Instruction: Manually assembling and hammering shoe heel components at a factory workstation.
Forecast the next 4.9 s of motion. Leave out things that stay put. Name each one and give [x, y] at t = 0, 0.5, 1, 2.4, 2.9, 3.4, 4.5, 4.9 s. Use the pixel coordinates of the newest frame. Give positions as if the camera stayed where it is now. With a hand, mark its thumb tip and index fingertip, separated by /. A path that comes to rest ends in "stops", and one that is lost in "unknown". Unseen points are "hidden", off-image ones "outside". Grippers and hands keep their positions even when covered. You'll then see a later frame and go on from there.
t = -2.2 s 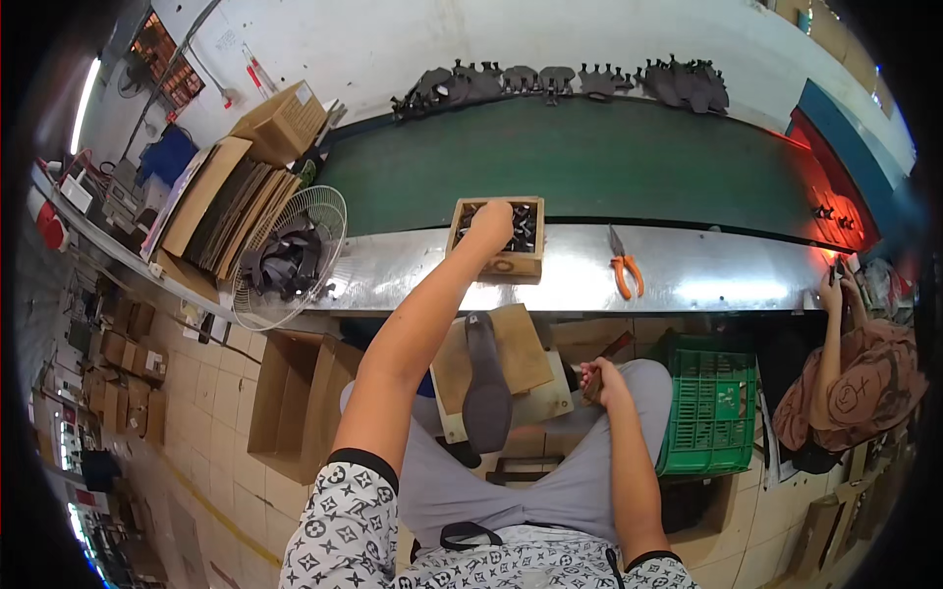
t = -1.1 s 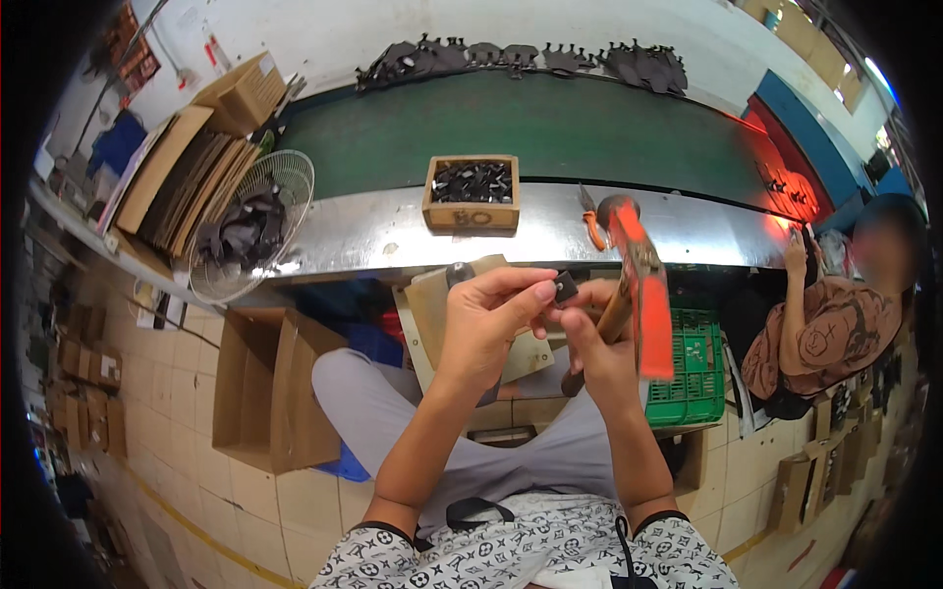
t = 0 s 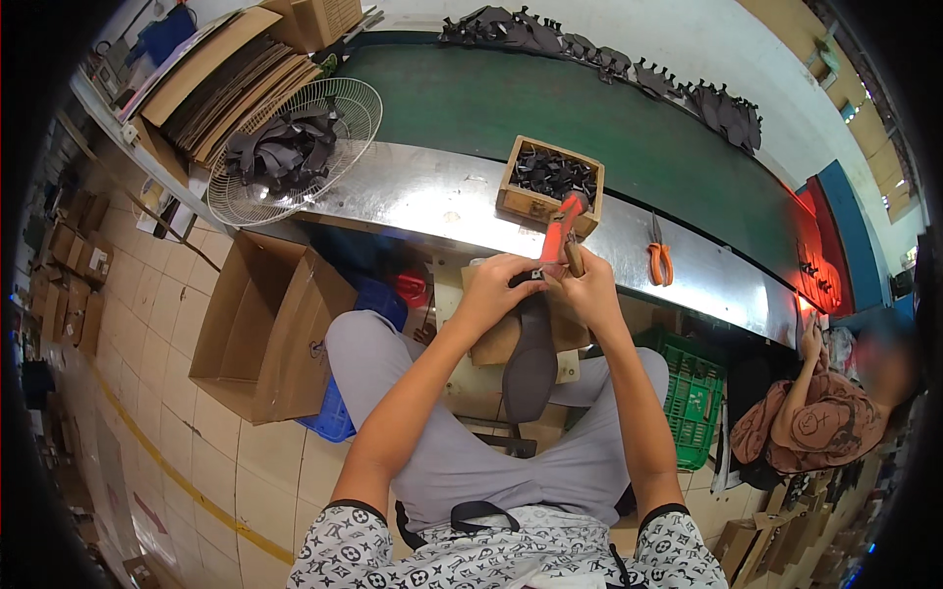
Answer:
red-headed hammer with wooden handle: [566, 243] [549, 252] [576, 259] [663, 279] [607, 270] [561, 311] stops
orange-handled pliers: [659, 252] [659, 252] [659, 252] [659, 252] [659, 252] [659, 252] [680, 263] [644, 389]
dark grey shoe sole: [530, 350] [530, 353] [529, 354] [531, 348] [556, 367] [602, 493] [616, 448] [606, 449]
small black heel tip: [525, 277] [528, 275] [531, 274] [532, 279] [553, 328] [588, 415] [592, 367] [587, 369]
left hand: [543, 286]/[541, 265] [549, 285]/[530, 273] [542, 286]/[542, 266] [534, 312]/[511, 229] [550, 326]/[554, 311] [596, 438]/[608, 449] [597, 381]/[609, 379] [594, 391]/[602, 406]
right hand: [550, 266]/[554, 262] [548, 277]/[560, 267] [568, 273]/[572, 258] [625, 303]/[623, 288] [606, 290]/[614, 282] [561, 377]/[555, 339] [687, 276]/[662, 274] [674, 423]/[651, 410]

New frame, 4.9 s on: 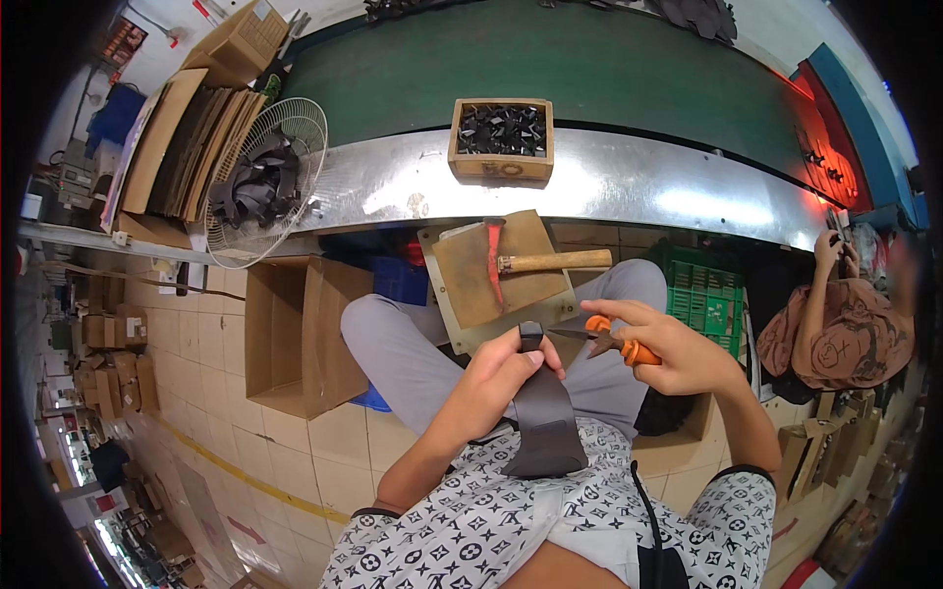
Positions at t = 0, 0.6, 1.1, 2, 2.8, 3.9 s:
orange-handled pliers: [607, 336] [564, 331] [553, 361] [582, 341] [584, 350] [612, 231]
dark grey shoe sole: [544, 409] [523, 413] [485, 437] [520, 425] [530, 431] [551, 435]
small black heel tip: [530, 333] [510, 336] [486, 360] [512, 350] [527, 356] [549, 360]
left hand: [537, 353]/[553, 363] [510, 361]/[528, 365] [483, 385]/[502, 397] [512, 377]/[531, 392] [524, 385]/[546, 397] [546, 386]/[563, 403]
right hand: [642, 368]/[615, 357] [612, 356]/[580, 330] [595, 389]/[578, 368] [636, 367]/[612, 347] [633, 376]/[615, 361] [631, 270]/[619, 267]

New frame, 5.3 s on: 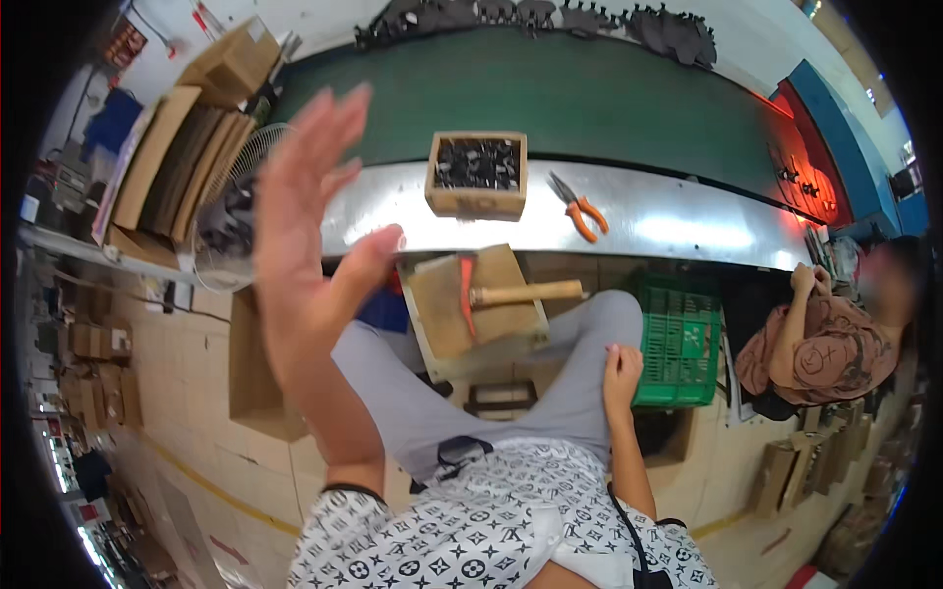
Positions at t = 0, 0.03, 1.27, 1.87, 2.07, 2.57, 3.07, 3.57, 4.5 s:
left hand: [363, 248]/[310, 160] [405, 291]/[308, 110] unknown
right hand: [615, 351]/[612, 351] [614, 351]/[611, 352] [612, 348]/[612, 351] [603, 347]/[604, 349] [605, 347]/[607, 348] [609, 346]/[611, 348] [604, 345]/[607, 348] [601, 343]/[604, 347] [304, 491]/[311, 481]

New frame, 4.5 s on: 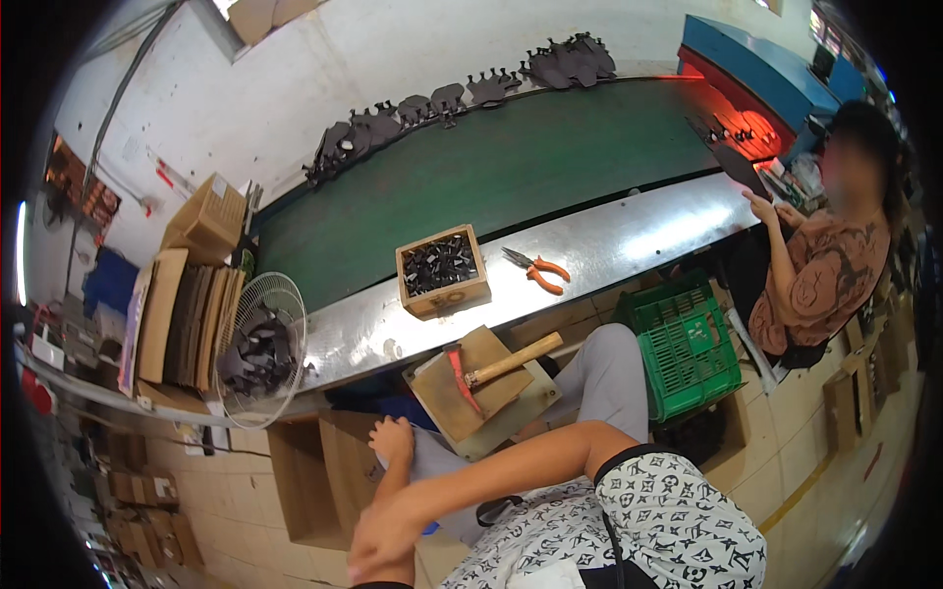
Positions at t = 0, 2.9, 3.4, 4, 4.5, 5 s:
left hand: [399, 420]/[390, 422] [385, 470]/[370, 467] unknown

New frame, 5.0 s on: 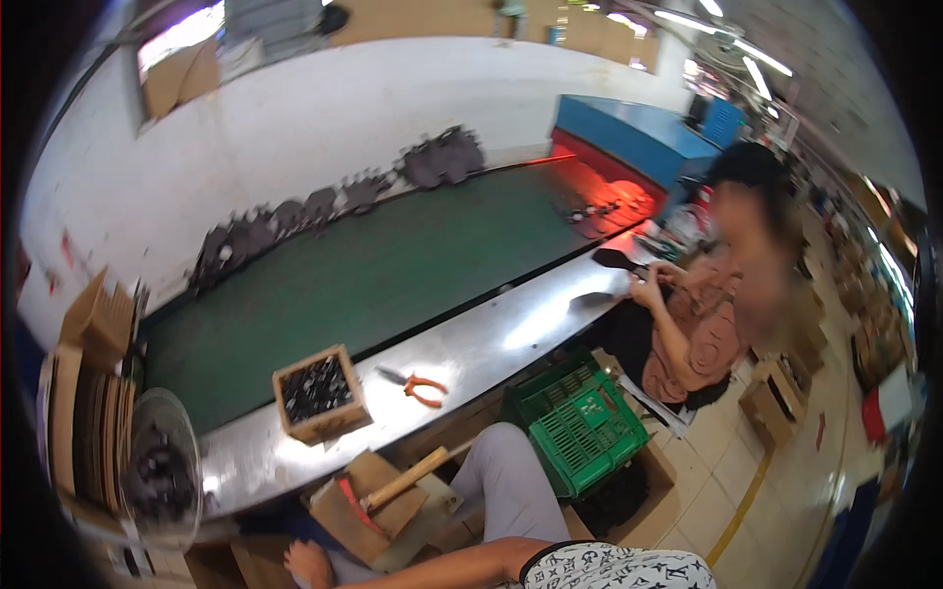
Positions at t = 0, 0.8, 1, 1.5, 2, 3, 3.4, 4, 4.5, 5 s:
red-headed hammer with wooden handle: [390, 489] [390, 489] [390, 489] [390, 489] [390, 489] [390, 489] [390, 489] [404, 491] [576, 485] [560, 472]
dark grey shoe sole: [617, 261] [617, 261] [617, 261] [617, 261] [617, 261] [617, 261] [446, 326] outside [384, 525] [384, 525]
left hand: [307, 539]/[301, 540] [314, 517]/[307, 520] [309, 531]/[302, 533] [303, 544]/[298, 548] [302, 543]/[298, 546] [309, 553]/[307, 548] [334, 544]/[285, 532] [288, 551]/[291, 539] [344, 453]/[308, 437] [333, 388]/[325, 391]
right hand: outside outside outside outside outside [533, 323]/[533, 310] [456, 330]/[455, 327] [444, 493]/[433, 463] [544, 507]/[544, 507] [537, 481]/[534, 490]

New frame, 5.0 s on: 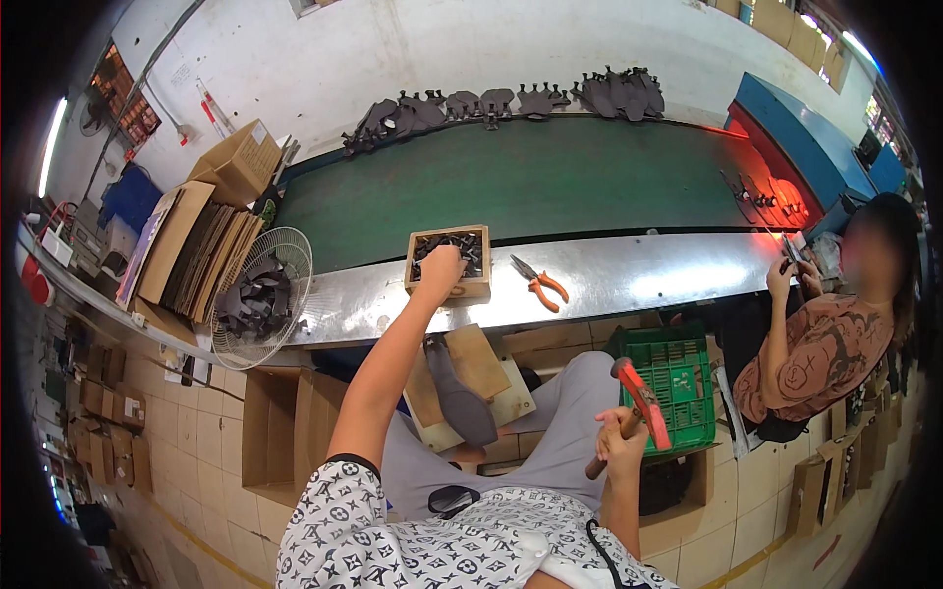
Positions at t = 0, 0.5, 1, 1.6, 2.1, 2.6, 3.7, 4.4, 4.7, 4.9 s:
red-headed hammer with wooden handle: [632, 415] [603, 375] [547, 340] [493, 332] [457, 330] [448, 338] [459, 358] [467, 347] [464, 362] [498, 367]
dark grey shoe sole: [458, 395] [458, 395] [458, 395] [457, 394] [473, 405] stops
small black heel tip: hidden [450, 263] [486, 363] [429, 343] [443, 355] [441, 358] [447, 355] stops
left hand: [463, 263]/[455, 263] [456, 264]/[453, 268] [487, 374]/[480, 371] [441, 349]/[425, 338] [454, 356]/[446, 343] [451, 357]/[446, 345] [450, 360]/[447, 346] [462, 382]/[431, 335] [463, 381]/[432, 336] [464, 382]/[445, 340]
right hand: [609, 413]/[601, 422] [577, 370]/[567, 378] [501, 355]/[503, 355] [469, 354]/[470, 349] [460, 344]/[459, 337] [458, 351]/[458, 342] [463, 368]/[469, 367] [462, 367]/[468, 361] [466, 378]/[463, 361] [493, 385]/[494, 371]

